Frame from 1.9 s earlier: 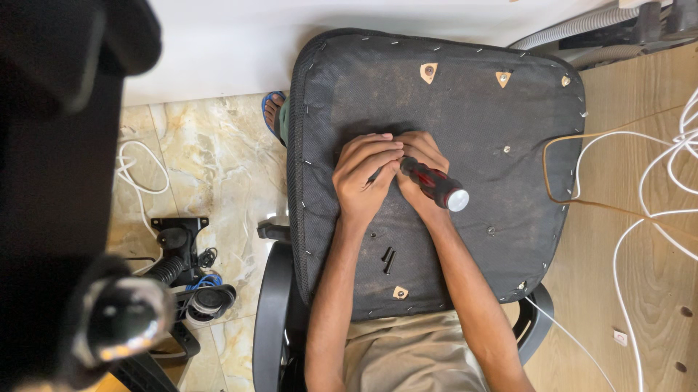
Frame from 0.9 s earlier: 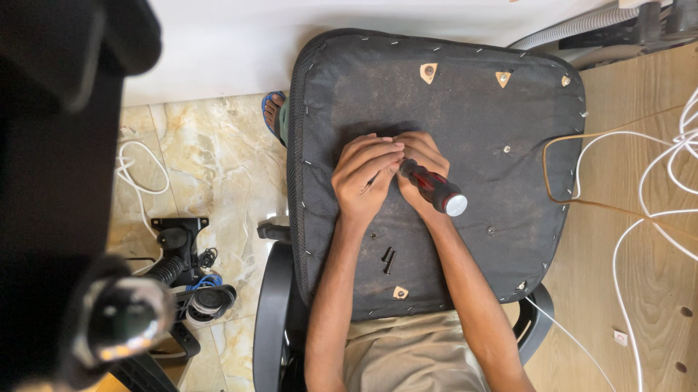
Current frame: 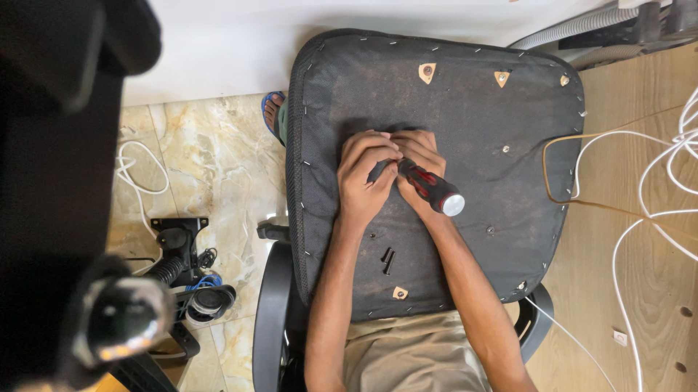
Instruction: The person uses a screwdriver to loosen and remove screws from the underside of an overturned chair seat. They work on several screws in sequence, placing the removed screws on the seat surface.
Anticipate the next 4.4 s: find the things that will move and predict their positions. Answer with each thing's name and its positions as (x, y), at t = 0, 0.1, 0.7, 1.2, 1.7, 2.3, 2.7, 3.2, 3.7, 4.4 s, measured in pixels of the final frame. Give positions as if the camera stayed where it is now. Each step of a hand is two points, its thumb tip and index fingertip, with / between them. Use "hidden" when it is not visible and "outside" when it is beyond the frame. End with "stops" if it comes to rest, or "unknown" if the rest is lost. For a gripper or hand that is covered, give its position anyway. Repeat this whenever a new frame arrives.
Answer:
red and black screwdriver: (423, 182) (425, 179) (424, 174) (428, 185) (426, 179) (409, 184) (395, 185) (417, 180) (434, 193) (439, 188)
left hand: (398, 160)/(398, 152) (400, 162)/(406, 147) (396, 153)/(396, 150) (397, 163)/(414, 143) (394, 156)/(405, 150) (392, 154)/(390, 155) (404, 155)/(405, 139) (395, 154)/(406, 151) (407, 163)/(420, 146) (406, 158)/(412, 153)

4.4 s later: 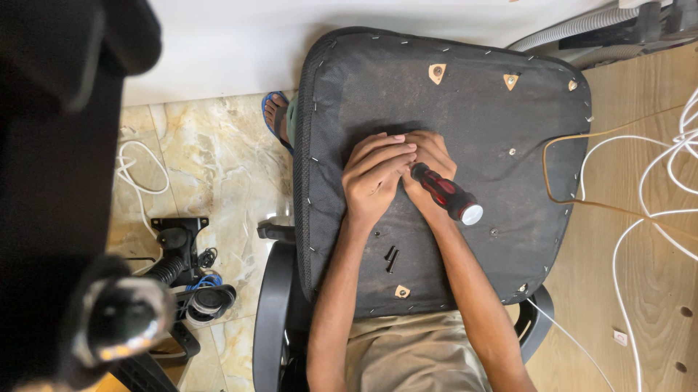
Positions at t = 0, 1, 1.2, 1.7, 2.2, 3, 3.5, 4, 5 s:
red and black screwdriver: (438, 187) (465, 176) (468, 179) (458, 184) (423, 177) (453, 170) (467, 178) (458, 184) (461, 186)
black chair seat: (436, 169) (450, 171) (451, 171) (449, 171) (447, 171) (452, 172) (455, 171) (449, 171) (449, 171)
left hand: (406, 157)/(412, 152) (427, 155)/(436, 145) (427, 156)/(433, 146) (428, 163)/(444, 149) (416, 154)/(424, 140) (424, 151)/(436, 143) (435, 153)/(439, 143) (421, 154)/(427, 147) (427, 160)/(440, 146)
right hand: (395, 152)/(401, 152) (423, 149)/(424, 143) (421, 150)/(424, 145) (424, 154)/(421, 151) (405, 155)/(413, 149) (426, 152)/(424, 139) (432, 149)/(433, 143) (415, 148)/(420, 142) (418, 147)/(421, 139)

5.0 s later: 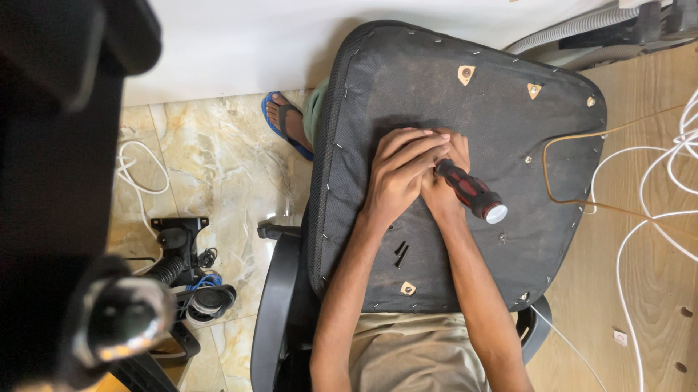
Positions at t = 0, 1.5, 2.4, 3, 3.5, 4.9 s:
red and black screwdriver: (464, 185) (457, 171) (462, 181) (466, 185) (467, 194) (446, 170)
left hand: (430, 158)/(444, 144) (442, 165)/(439, 138) (448, 172)/(454, 141) (439, 170)/(446, 151) (447, 179)/(450, 155) (409, 153)/(424, 140)
right hand: (421, 146)/(424, 137) (414, 144)/(412, 129) (416, 148)/(409, 134) (410, 149)/(404, 136) (407, 152)/(401, 133) (408, 148)/(408, 145)

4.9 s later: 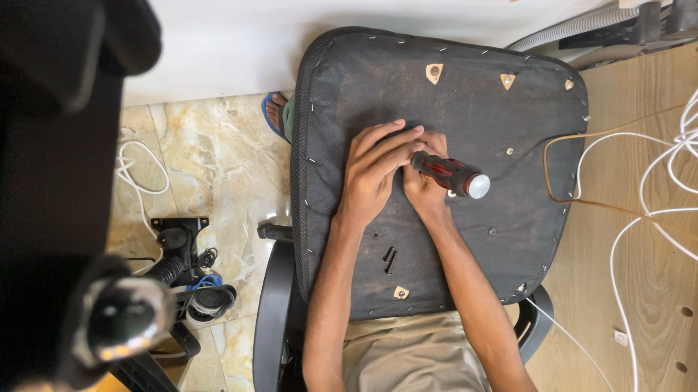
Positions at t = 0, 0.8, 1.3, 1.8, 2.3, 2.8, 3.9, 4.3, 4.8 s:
red and black screwdriver: (442, 170) (418, 173) (425, 185) (416, 178) (404, 182) (415, 179) (441, 185) (434, 187) (420, 188)
left hand: (404, 154)/(418, 141) (396, 154)/(394, 147) (397, 159)/(412, 145) (387, 154)/(399, 149) (388, 153)/(393, 146) (390, 154)/(402, 149) (404, 160)/(414, 149) (401, 158)/(407, 155) (400, 158)/(397, 153)
right hand: (403, 148)/(404, 145) (392, 152)/(392, 145) (394, 154)/(391, 148) (389, 157)/(391, 150) (381, 157)/(386, 148) (389, 153)/(386, 146) (392, 151)/(392, 145) (390, 150)/(389, 142) (381, 159)/(388, 153)

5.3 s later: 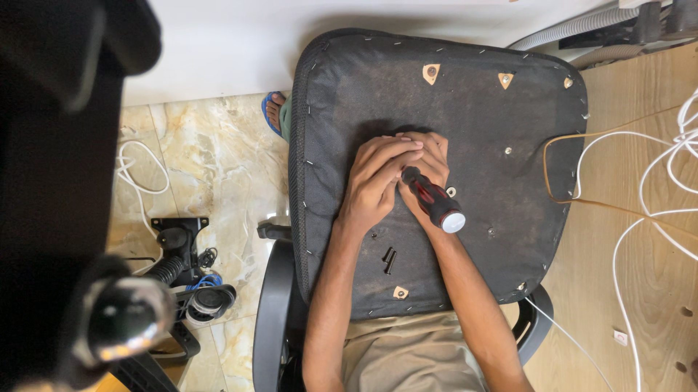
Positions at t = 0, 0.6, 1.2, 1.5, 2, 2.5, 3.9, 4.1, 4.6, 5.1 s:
red and black screwdriver: (425, 193) (421, 192) (407, 194) (409, 193) (427, 182) (417, 187) (438, 181) (443, 183) (418, 191) (393, 188)
left hand: (400, 166)/(418, 152) (395, 159)/(405, 157) (393, 160)/(393, 158) (392, 157)/(394, 157) (399, 156)/(402, 149) (394, 157)/(402, 151) (400, 157)/(407, 150) (404, 155)/(409, 150) (401, 156)/(399, 151) (412, 165)/(412, 154)

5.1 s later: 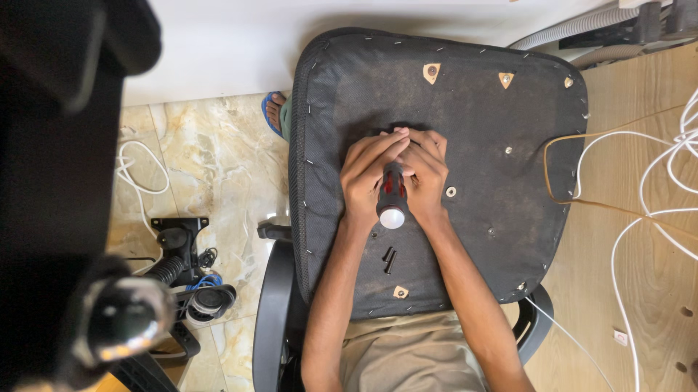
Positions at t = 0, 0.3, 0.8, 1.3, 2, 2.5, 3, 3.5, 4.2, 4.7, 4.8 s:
red and black screwdriver: (392, 187) (406, 178) (499, 145) (499, 158) (525, 161) (588, 153) (587, 148) (585, 150) (525, 151) (523, 146) (520, 142)
black chair seat: (433, 169) (433, 169) (433, 169) (433, 169) (433, 169) (433, 169) (422, 171) (411, 175) (381, 180) stops
black screw: hidden hidden hidden (393, 144) hidden hidden (324, 172) stops
left hand: (410, 164)/(410, 152) (401, 153)/(410, 137) (381, 162)/(394, 136) (389, 144)/(390, 133) (388, 156)/(389, 132) (397, 155)/(398, 140) (456, 173)/(463, 159) (460, 180)/(465, 164) (435, 171)/(433, 162) (490, 163)/(477, 123) (501, 164)/(492, 116)
right hand: (386, 151)/(386, 141) (391, 159)/(394, 157) (428, 141)/(421, 145) (433, 143)/(428, 140) (455, 153)/(451, 151) (517, 137)/(515, 137) (518, 135)/(512, 144) (512, 137)/(508, 145) (469, 138)/(466, 140) stops

